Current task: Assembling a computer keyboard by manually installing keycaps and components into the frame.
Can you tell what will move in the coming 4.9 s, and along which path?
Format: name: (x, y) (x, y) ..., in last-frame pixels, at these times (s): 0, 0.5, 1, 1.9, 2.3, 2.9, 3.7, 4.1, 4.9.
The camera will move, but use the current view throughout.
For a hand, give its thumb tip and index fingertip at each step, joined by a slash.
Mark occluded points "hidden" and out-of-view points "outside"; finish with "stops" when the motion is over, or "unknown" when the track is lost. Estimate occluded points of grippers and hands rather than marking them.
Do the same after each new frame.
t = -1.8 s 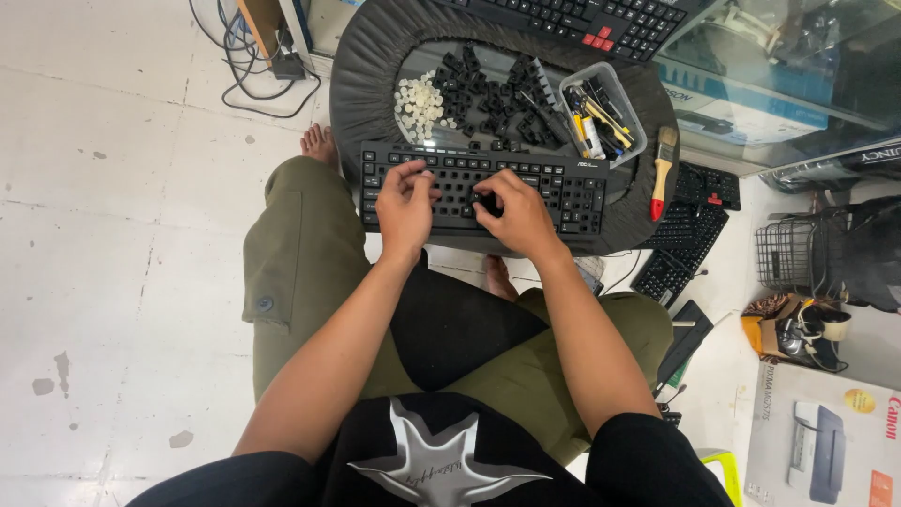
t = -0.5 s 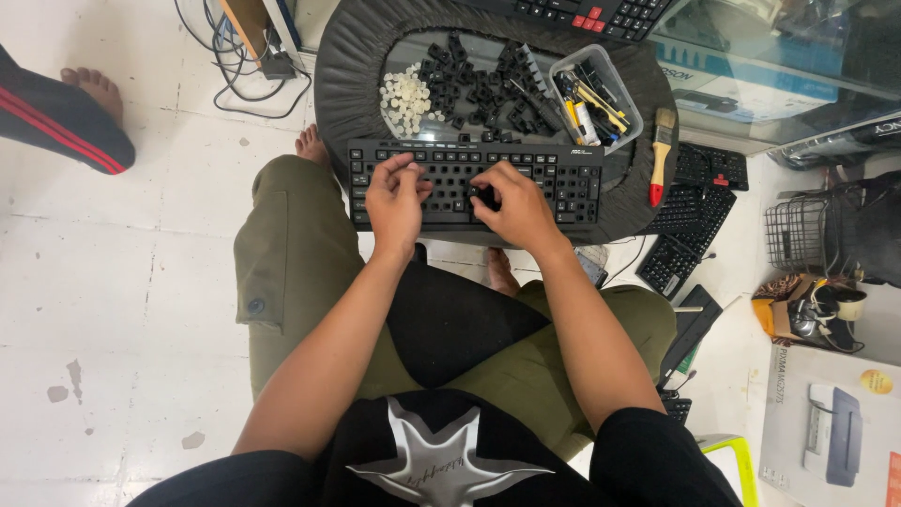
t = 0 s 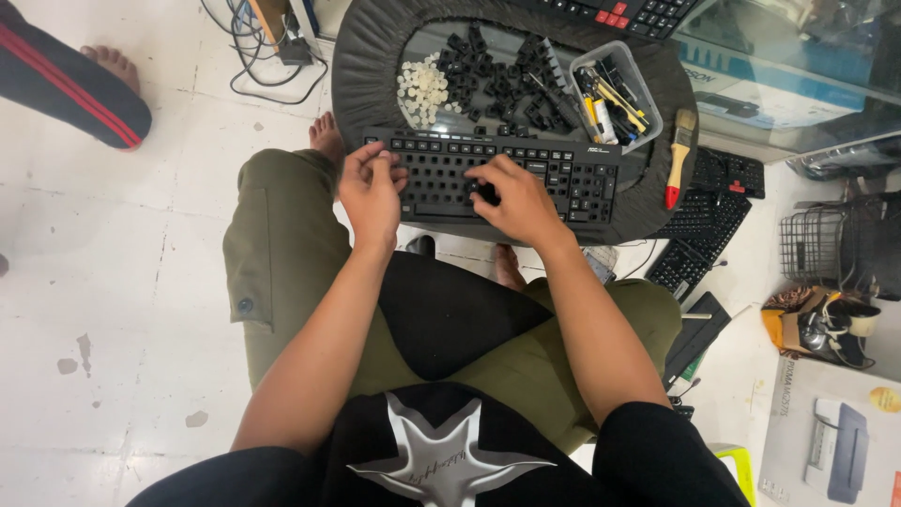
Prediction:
black keycap: (474, 187) (453, 203) (454, 203) (460, 198) (462, 199) (472, 201) stops
left hand: (384, 155)/(382, 148) (364, 160)/(362, 152) (385, 160)/(384, 151) (400, 159)/(397, 151) (403, 158)/(400, 151) (403, 159)/(402, 152) (418, 157)/(414, 152) stops
right hand: (476, 196)/(470, 177) (451, 214)/(440, 184) (453, 213)/(440, 180) (461, 211)/(451, 178) (464, 210)/(454, 178) (474, 212)/(465, 182) stops

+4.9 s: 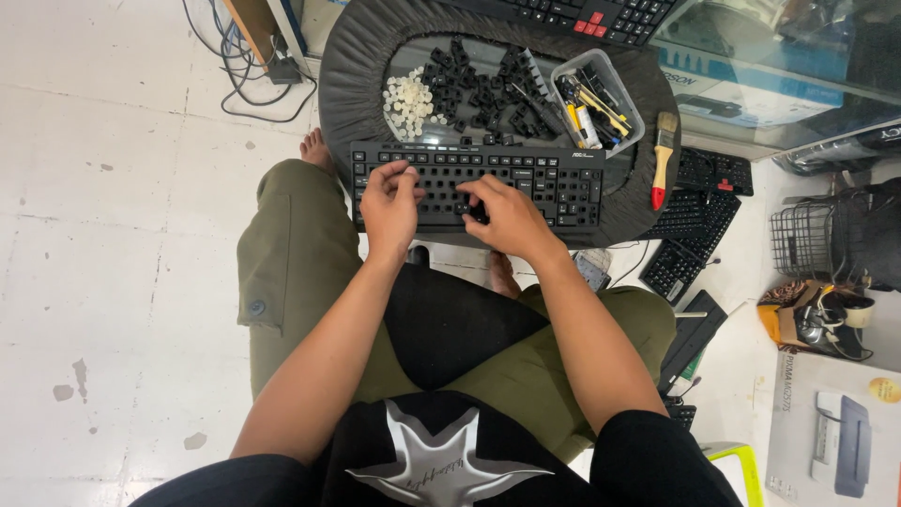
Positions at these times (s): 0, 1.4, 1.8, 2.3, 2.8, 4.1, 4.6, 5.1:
black keycap: (466, 210) (465, 208) (447, 199) (443, 193) hidden hidden hidden hidden
left hand: (410, 171)/(404, 166) (409, 168)/(405, 163) (423, 171)/(419, 165) (424, 169)/(419, 165) (430, 173)/(424, 167) (423, 187)/(420, 182) (423, 189)/(422, 182) (421, 198)/(420, 188)
right hand: (467, 221)/(459, 190) (468, 220)/(459, 192) (451, 204)/(445, 190) (448, 200)/(443, 190) (449, 195)/(446, 195) (450, 199)/(437, 199) (454, 199)/(449, 190) (518, 145)/(516, 140)

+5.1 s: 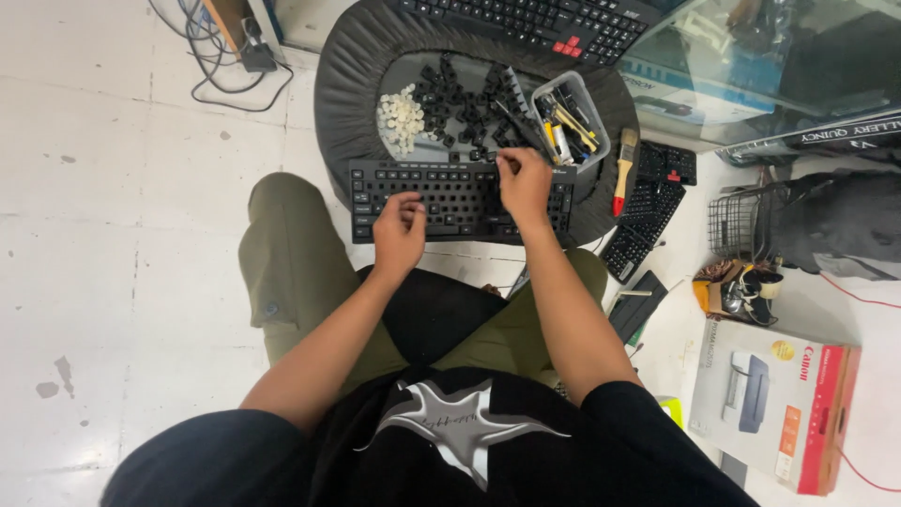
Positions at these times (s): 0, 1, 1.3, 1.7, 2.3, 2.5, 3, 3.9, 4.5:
black keycap: (498, 155) (494, 217) (481, 224) (476, 219) (476, 218) (476, 219) (460, 208) stops
left hand: (417, 209)/(415, 198) (441, 230)/(438, 208) (439, 232)/(438, 208) (440, 236)/(441, 210) (442, 238)/(441, 210) (443, 237)/(442, 209) (445, 239)/(451, 212) stops
right hand: (501, 158)/(500, 153) (495, 220)/(497, 210) (477, 230)/(482, 214) (474, 228)/(477, 209) (477, 224)/(479, 211) (476, 227)/(479, 214) (463, 214)/(463, 202) stops

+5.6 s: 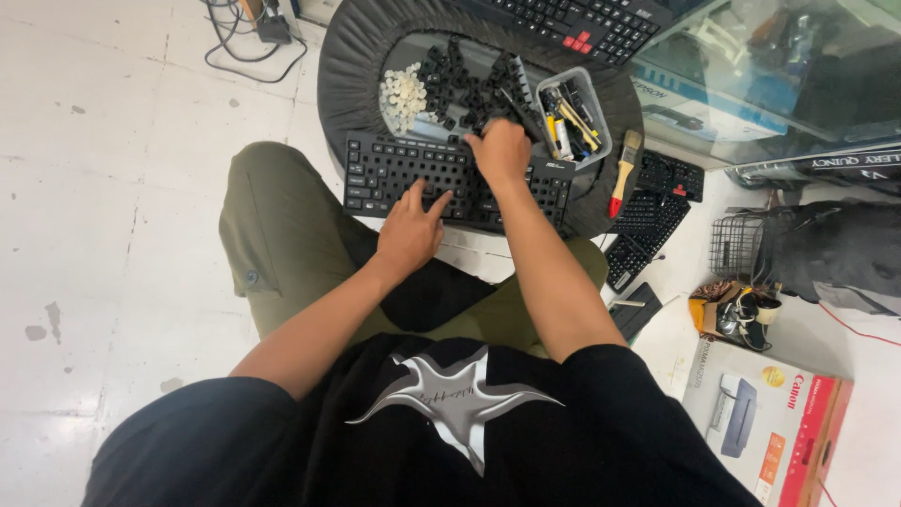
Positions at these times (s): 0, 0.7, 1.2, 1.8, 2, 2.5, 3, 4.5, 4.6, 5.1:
black keycap: hidden (478, 135) (474, 175) (482, 180) stops
left hand: (439, 224)/(449, 194) (415, 215)/(396, 169) (416, 213)/(391, 170) (416, 213)/(385, 168) (416, 214)/(385, 167) (415, 214)/(383, 169) (416, 214)/(383, 169) (413, 216)/(391, 172) (412, 216)/(393, 172) (413, 219)/(404, 176)
right hand: (467, 140)/(483, 137) (479, 145)/(484, 125) (472, 181)/(479, 164) (480, 186)/(487, 172) stops

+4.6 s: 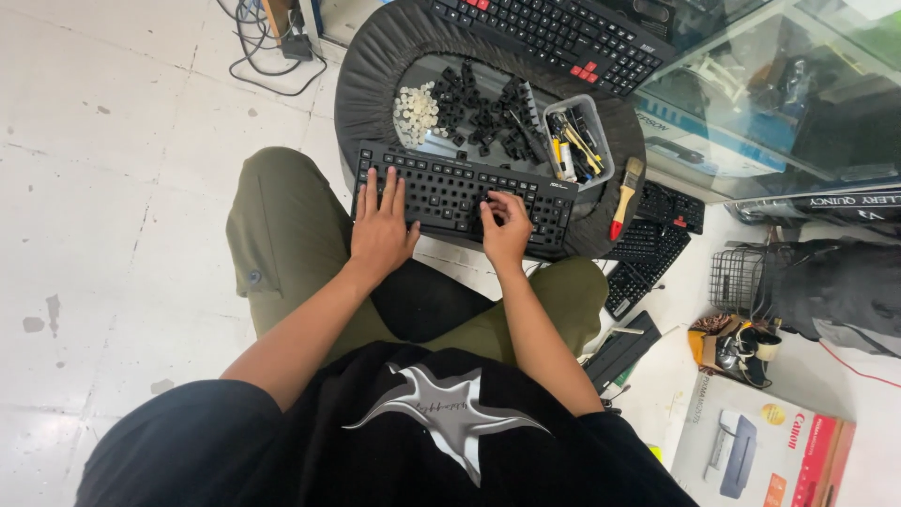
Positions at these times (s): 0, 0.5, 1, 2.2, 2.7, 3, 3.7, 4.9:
black keycap: (484, 199) (484, 199) (484, 200) (483, 200) (480, 199) (474, 197) (451, 182) hidden
left hand: (417, 226)/(401, 183) (418, 229)/(411, 187) (425, 218)/(419, 178) (437, 193)/(439, 184) (440, 202)/(439, 183) stops
right hand: (485, 204)/(491, 193) (485, 204)/(491, 193) (485, 205)/(491, 194) (483, 205)/(487, 194) (481, 204)/(486, 194) (472, 202)/(476, 192) (455, 187)/(452, 177) (463, 199)/(449, 190)

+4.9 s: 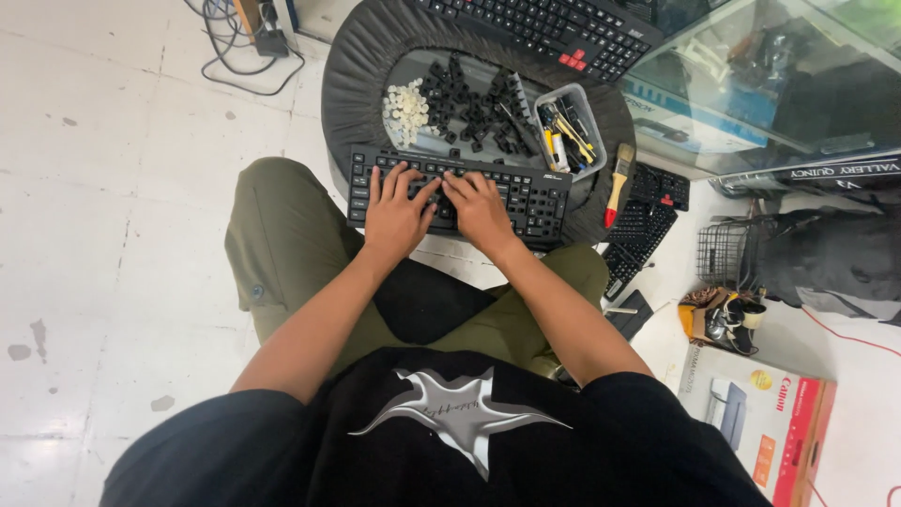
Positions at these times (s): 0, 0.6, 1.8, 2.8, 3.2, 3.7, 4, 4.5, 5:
black keycap: hidden hidden hidden (472, 160) (470, 169) (467, 173) (467, 180) (452, 198) (402, 195)
black keycap: hidden hidden hidden hidden (474, 180) (476, 180) (475, 183) (459, 201) (451, 197)
left hand: (433, 204)/(435, 182) (429, 215)/(431, 185) (431, 215)/(432, 184) (468, 164)/(469, 153) (464, 170)/(466, 164) (460, 177)/(462, 164) (459, 185)/(465, 173) (449, 205)/(453, 188) (403, 203)/(399, 191)
right hand: (458, 196)/(443, 187) (478, 134)/(485, 126) (463, 123)/(455, 107) (474, 170)/(478, 154) (481, 183)/(482, 172) (477, 189)/(487, 170) (474, 191)/(483, 172) (456, 207)/(461, 192) (444, 200)/(452, 183)

